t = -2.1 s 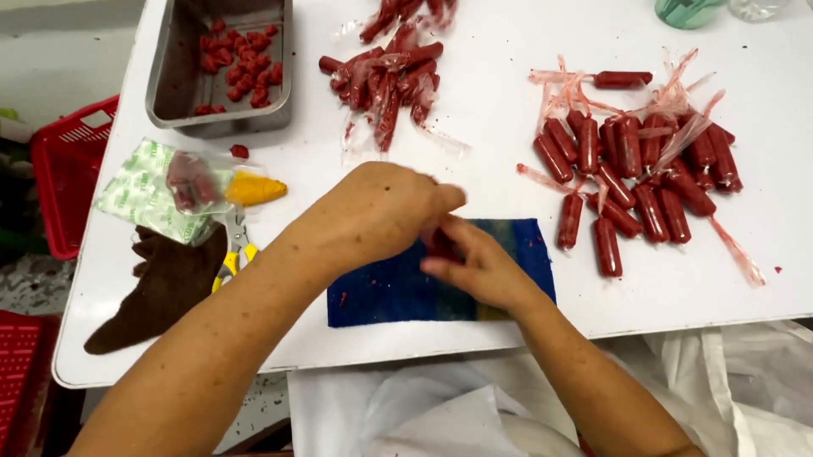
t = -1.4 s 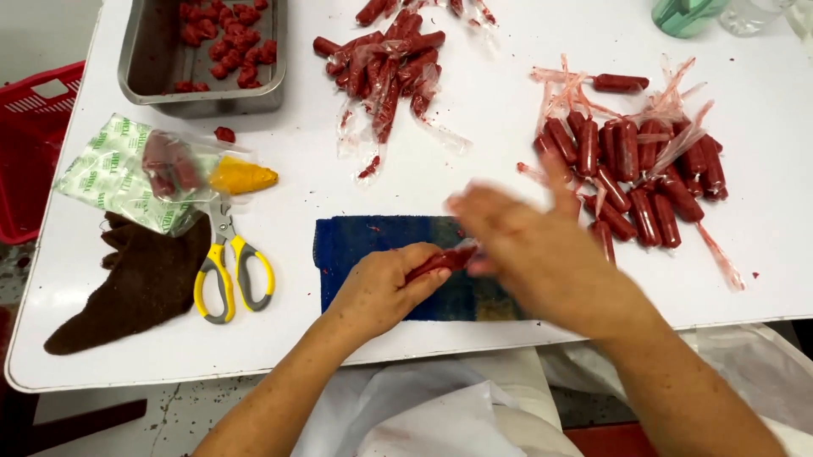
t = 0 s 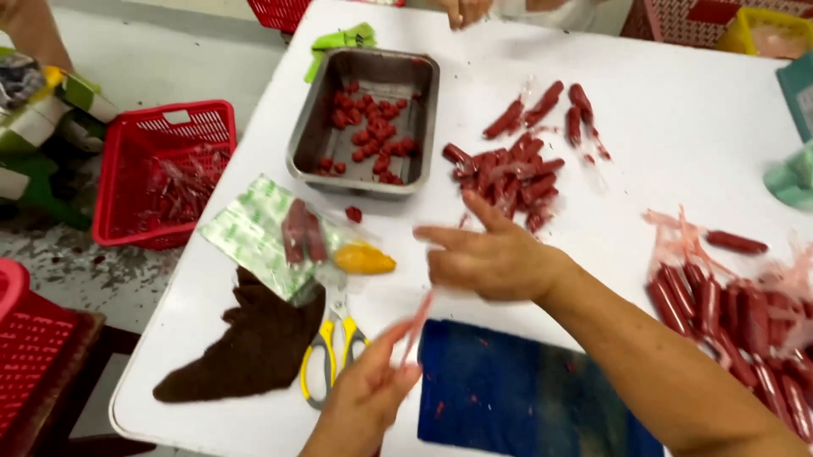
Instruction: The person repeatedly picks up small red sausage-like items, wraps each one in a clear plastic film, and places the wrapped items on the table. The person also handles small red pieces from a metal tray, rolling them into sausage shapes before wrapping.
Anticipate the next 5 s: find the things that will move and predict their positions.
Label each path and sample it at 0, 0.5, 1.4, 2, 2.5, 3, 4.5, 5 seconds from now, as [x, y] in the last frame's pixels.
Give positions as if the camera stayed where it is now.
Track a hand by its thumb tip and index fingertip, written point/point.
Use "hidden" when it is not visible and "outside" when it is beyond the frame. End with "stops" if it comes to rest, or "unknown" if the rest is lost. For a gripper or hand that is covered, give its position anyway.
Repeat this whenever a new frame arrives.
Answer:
red sausage in clear film: [391, 368] [404, 293] outside [565, 434] [564, 447] [611, 414] [721, 337] [721, 337]
red sausage in clear film: hidden hidden hidden hidden hidden hidden [558, 397] [518, 450]
left hand: [416, 369]/[418, 321] [411, 295]/[416, 309] outside [552, 427]/[553, 452] [575, 435]/[547, 428] [599, 415]/[601, 409] [613, 445]/[598, 452] outside
right hand: [446, 271]/[439, 269] [412, 307]/[384, 302] outside [582, 435]/[577, 450] [561, 442]/[559, 433] [562, 396]/[574, 365] [564, 402]/[547, 420] outside

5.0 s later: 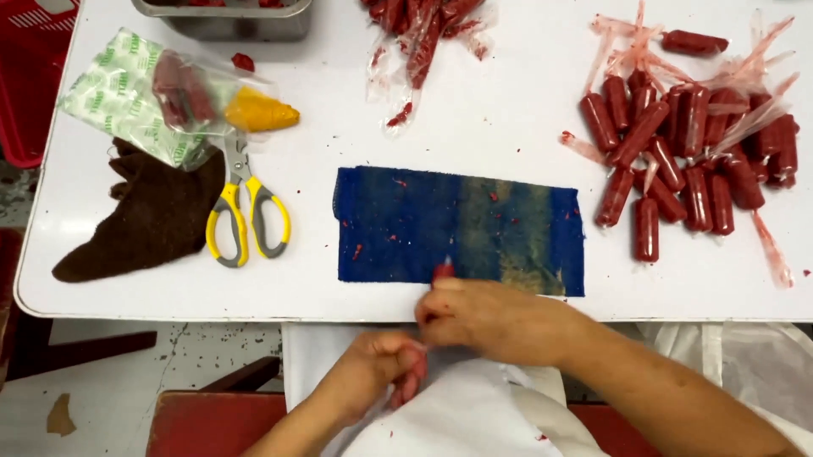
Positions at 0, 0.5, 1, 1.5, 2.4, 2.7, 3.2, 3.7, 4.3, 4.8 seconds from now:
red sausage in clear film: [442, 279] [421, 272] [441, 257] [454, 247] [622, 108] stops
red sausage in clear film: hidden hidden hidden hidden hidden hidden [444, 237] [442, 230] [461, 381] [390, 222]
left hand: [421, 352]/[418, 376] [457, 265]/[463, 282] [450, 243]/[450, 262] [488, 262]/[463, 247] [394, 66]/[371, 47] [424, 26]/[428, 33] [458, 173]/[479, 181] [266, 311]/[334, 218] [425, 365]/[413, 357] [437, 243]/[444, 260]
right hand: [441, 341]/[429, 343] [459, 247]/[459, 241] [476, 246]/[468, 260] [468, 248]/[464, 242] [608, 125]/[655, 45] [486, 121]/[500, 43] [434, 209]/[428, 222] [432, 270]/[415, 276] [478, 388]/[477, 397] [432, 223]/[433, 225]

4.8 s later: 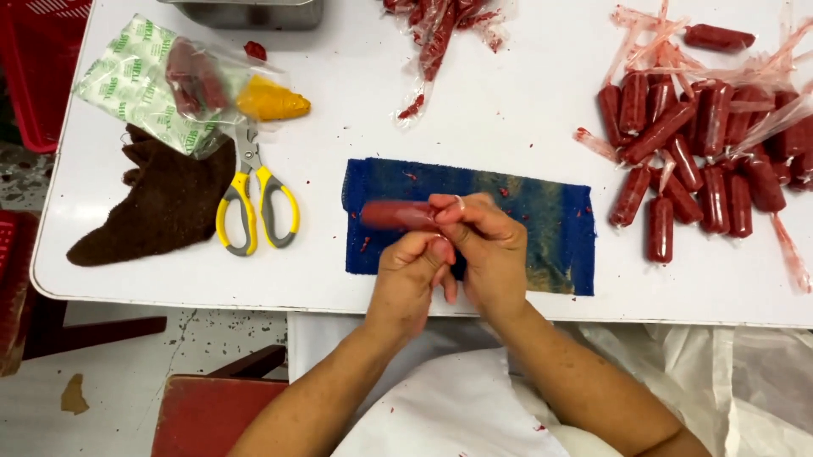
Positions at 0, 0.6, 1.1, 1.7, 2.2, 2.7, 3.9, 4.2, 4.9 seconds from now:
red sausage in clear film: [399, 215] [468, 237] [484, 210] [479, 203] [470, 214] [466, 213] [536, 142] [554, 123] [554, 123]
red sausage in clear film: hidden hidden hidden hidden hidden hidden [508, 140] [481, 200] [445, 244]
yellow plastic-wrapped tool: [271, 100] [271, 100] [336, 126] [474, 213] [329, 187] stops
left hand: [445, 237]/[451, 254] [473, 226]/[466, 244] [340, 136]/[340, 110] [471, 224]/[464, 210] [495, 248]/[485, 198] [473, 245]/[421, 189] [570, 52]/[589, 38] [497, 190]/[497, 157] [466, 254]/[445, 257]
right hand: [441, 217]/[441, 219] [481, 235]/[470, 247] [511, 194]/[516, 185] [485, 198]/[489, 192] [486, 227]/[476, 219] [457, 218]/[464, 200] [516, 69]/[502, 56] [514, 113]/[501, 122] [512, 224]/[486, 232]

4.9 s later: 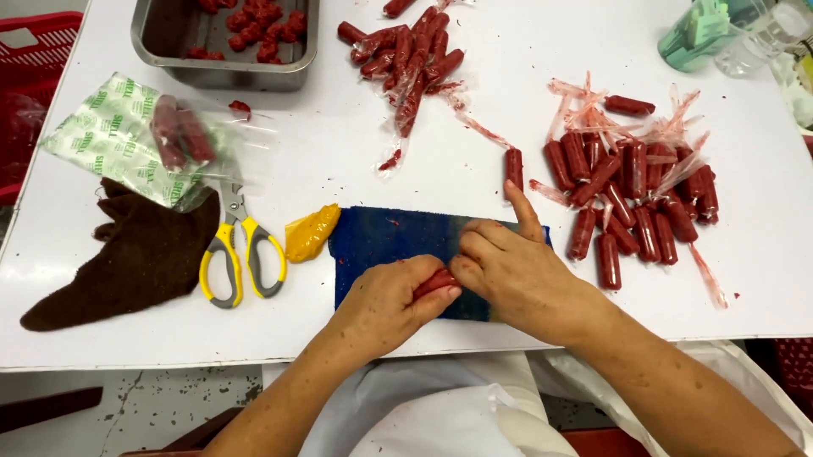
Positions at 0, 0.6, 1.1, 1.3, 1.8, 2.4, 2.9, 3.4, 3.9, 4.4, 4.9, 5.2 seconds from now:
red sausage in clear film: [433, 283] [392, 288] [319, 303] [337, 277] [373, 272] [443, 338] [410, 245] [459, 287] [450, 262] [465, 308] [582, 209] [582, 209]
red sausage in clear film: hidden hidden hidden hidden hidden hidden hidden hidden hidden hidden [434, 72] [466, 71]
left hand: [454, 291]/[434, 295] [404, 309]/[404, 304] [309, 300]/[329, 290] [328, 264]/[330, 264] [365, 253]/[379, 268] [404, 402]/[426, 400] [457, 266]/[467, 277] [487, 276]/[468, 297] [476, 304]/[430, 252] [454, 274]/[465, 263] [438, 75]/[439, 68] [468, 71]/[455, 61]
right hand: [492, 262]/[470, 270] [436, 230]/[436, 224] outside outside [407, 249]/[403, 271] [477, 378]/[461, 389] [463, 242]/[463, 246] [480, 276]/[474, 289] [459, 268]/[464, 257] [465, 274]/[451, 284] [533, 238]/[528, 198] [468, 290]/[447, 233]

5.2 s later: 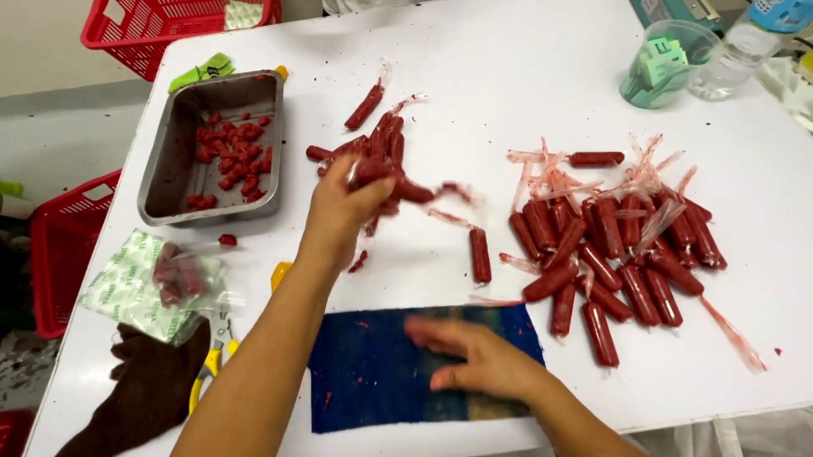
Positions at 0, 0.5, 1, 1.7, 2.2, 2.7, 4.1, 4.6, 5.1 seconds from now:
red sausage in clear film: [393, 182] [359, 359] [403, 403] [398, 417] [340, 403] [251, 360] [406, 397] [405, 354] [413, 404]
left hand: [392, 183]/[382, 174] [367, 368]/[354, 349] [397, 400]/[389, 333] [416, 424]/[386, 441] [363, 409]/[339, 425] [280, 346]/[288, 308] outside [438, 393]/[445, 411] [443, 430]/[415, 385]
right hand: [431, 386]/[412, 324] [430, 349]/[426, 270] [441, 312]/[428, 334] [443, 403]/[431, 397] [371, 350]/[385, 356] [262, 260]/[269, 263] outside/[406, 455] [425, 376]/[422, 379] [430, 404]/[430, 418]

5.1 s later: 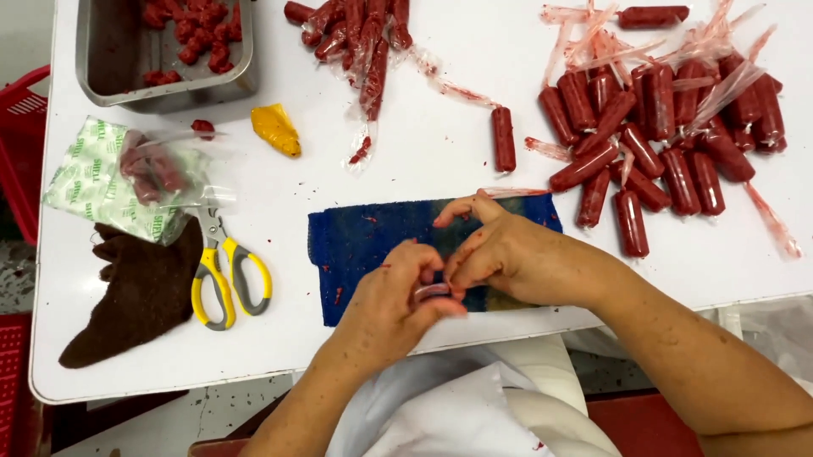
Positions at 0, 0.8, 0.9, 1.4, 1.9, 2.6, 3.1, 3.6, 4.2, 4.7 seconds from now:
red sausage in clear film: [434, 291] [459, 271] [470, 287] [525, 105] stops
red sausage in clear film: hidden hidden hidden [399, 10] [448, 193] [429, 231] [426, 270] [410, 260] [362, 267] [291, 263]
left hand: [466, 314]/[435, 273] [473, 276]/[481, 272] [482, 284]/[492, 291] [412, 67]/[420, 73] [474, 93]/[471, 86] [466, 255]/[411, 168] [443, 278]/[451, 255] [439, 272]/[421, 188] [396, 271]/[361, 175] [293, 266]/[306, 251]
right hand: [455, 289]/[454, 303] [460, 283]/[444, 248] [471, 311]/[438, 268] [575, 153]/[586, 87] [446, 129]/[418, 113] [445, 194]/[430, 191] [483, 247]/[443, 232] [426, 252]/[414, 263] [388, 247]/[361, 246] outside

